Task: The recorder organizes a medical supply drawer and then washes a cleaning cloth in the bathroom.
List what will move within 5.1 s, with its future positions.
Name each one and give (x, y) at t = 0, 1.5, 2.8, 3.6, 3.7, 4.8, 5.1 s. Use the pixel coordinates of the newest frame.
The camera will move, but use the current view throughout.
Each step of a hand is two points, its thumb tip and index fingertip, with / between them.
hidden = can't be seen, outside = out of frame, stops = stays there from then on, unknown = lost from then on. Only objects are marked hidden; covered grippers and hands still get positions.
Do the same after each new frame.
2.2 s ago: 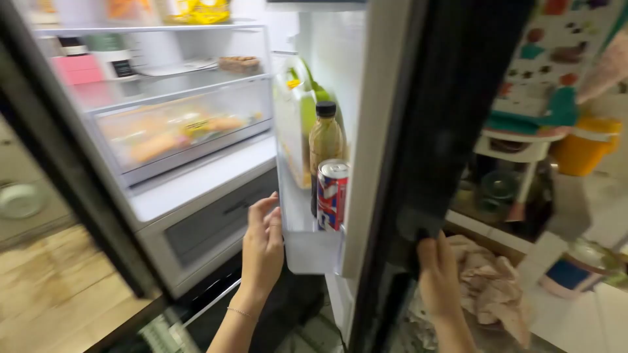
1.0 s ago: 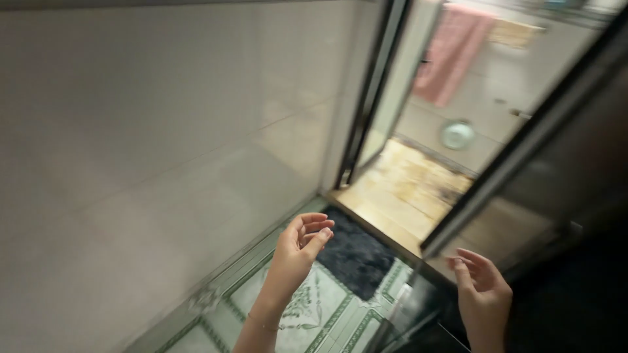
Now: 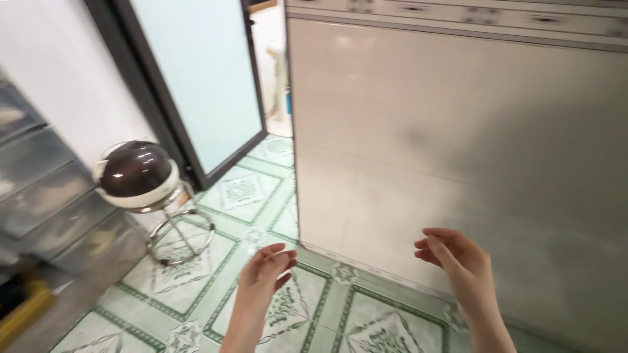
left hand: (281, 254)/(282, 246) (220, 70)/(223, 69) (316, 32)/(318, 34) (327, 67)/(327, 69) (326, 69)/(327, 72) (311, 127)/(309, 126) (309, 121)/(308, 122)
right hand: (433, 238)/(424, 231) (290, 78)/(291, 79) (356, 46)/(358, 48) (358, 41)/(358, 43) (355, 44)/(354, 46) (333, 106)/(331, 108) (334, 112)/(334, 114)

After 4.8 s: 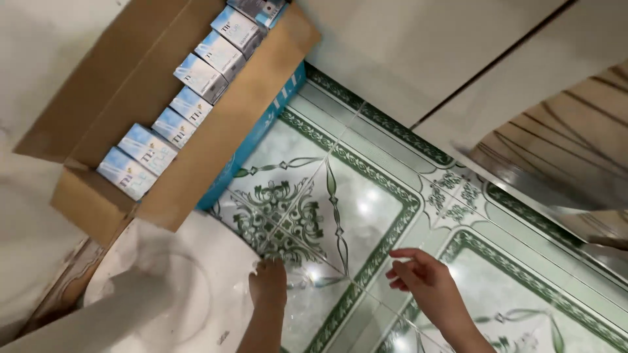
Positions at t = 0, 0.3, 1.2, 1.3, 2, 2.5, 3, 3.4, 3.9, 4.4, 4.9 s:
clear crumpled plastic wrapper: (289, 286) (289, 286) (266, 230) (266, 221) (358, 314) outside hidden hidden hidden hidden hidden
left hand: (276, 279)/(273, 259) (279, 233)/(276, 232) (243, 225)/(234, 222) (240, 225)/(239, 225) (344, 288)/(344, 282) outside unknown
right hand: (398, 263)/(390, 255) (399, 257)/(395, 251) (387, 258)/(384, 254) (386, 261)/(384, 258) (402, 287)/(413, 286) (515, 324)/(482, 296) unknown

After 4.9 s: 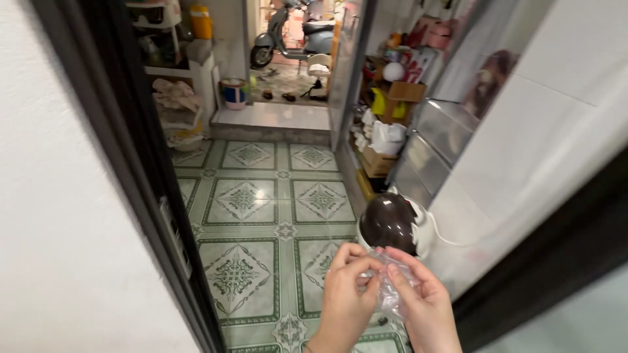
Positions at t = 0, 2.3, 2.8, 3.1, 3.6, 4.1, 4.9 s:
clear crumpled plastic wrapper: (390, 284) (286, 49) (290, 42) (288, 35) (275, 37) (274, 16) (267, 5)
left hand: (382, 276)/(383, 269) (284, 47)/(283, 48) (288, 40)/(288, 41) (286, 34)/(286, 36) (273, 36)/(272, 37) (272, 15)/(270, 16) (266, 3)/(264, 5)

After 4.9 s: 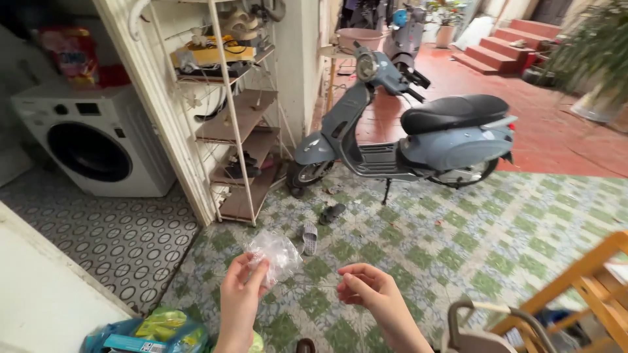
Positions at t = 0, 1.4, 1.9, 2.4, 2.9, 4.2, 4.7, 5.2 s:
clear crumpled plastic wrapper: (274, 258) (202, 203) (207, 214) (187, 249) (162, 275) hidden hidden hidden
left hand: (264, 263)/(259, 256) (203, 209)/(195, 211) (205, 219)/(200, 222) (194, 245)/(186, 255) (164, 269)/(159, 279) unknown
right hand: (349, 276)/(341, 275) (234, 182)/(228, 183) (203, 209)/(201, 215) (189, 241)/(173, 247) (159, 274)/(156, 279) (155, 322)/(154, 325) (109, 275)/(113, 284) (124, 242)/(126, 256)

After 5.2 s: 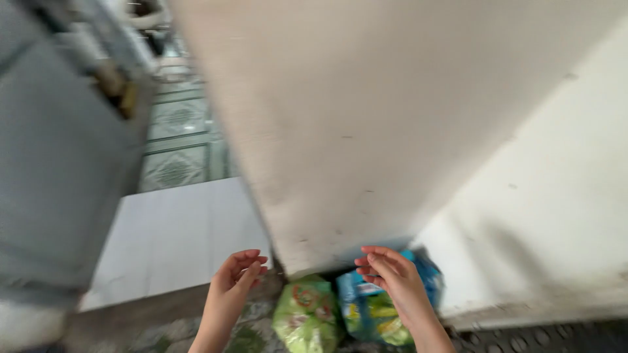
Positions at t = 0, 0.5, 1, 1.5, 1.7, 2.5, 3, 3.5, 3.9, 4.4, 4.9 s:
left hand: (253, 263)/(257, 255) outside outside outside outside (87, 50)/(87, 46) (88, 25)/(91, 23) outside (126, 2)/(127, 1) outside outside
right hand: (375, 256)/(365, 250) (207, 296)/(200, 295) (136, 184)/(131, 186) (91, 161)/(88, 166) (81, 129)/(80, 134) (155, 15)/(155, 14) outside outside outside outside outside

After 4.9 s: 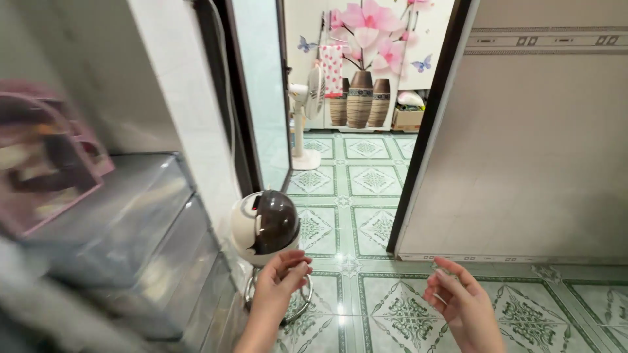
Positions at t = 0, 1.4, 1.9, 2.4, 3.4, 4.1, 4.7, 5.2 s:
left hand: (304, 265)/(304, 256) (352, 99)/(354, 99) (359, 89)/(359, 89) (383, 68)/(385, 69) (448, 68)/(450, 69) (506, 65)/(509, 66) (551, 80)/(554, 82) (584, 94)/(587, 96)
right hand: (441, 275)/(435, 262) (404, 115)/(403, 115) (402, 81)/(400, 82) (421, 68)/(421, 69) (478, 70)/(479, 71) (517, 78)/(520, 80) (555, 98)/(557, 101) (576, 115)/(577, 118)

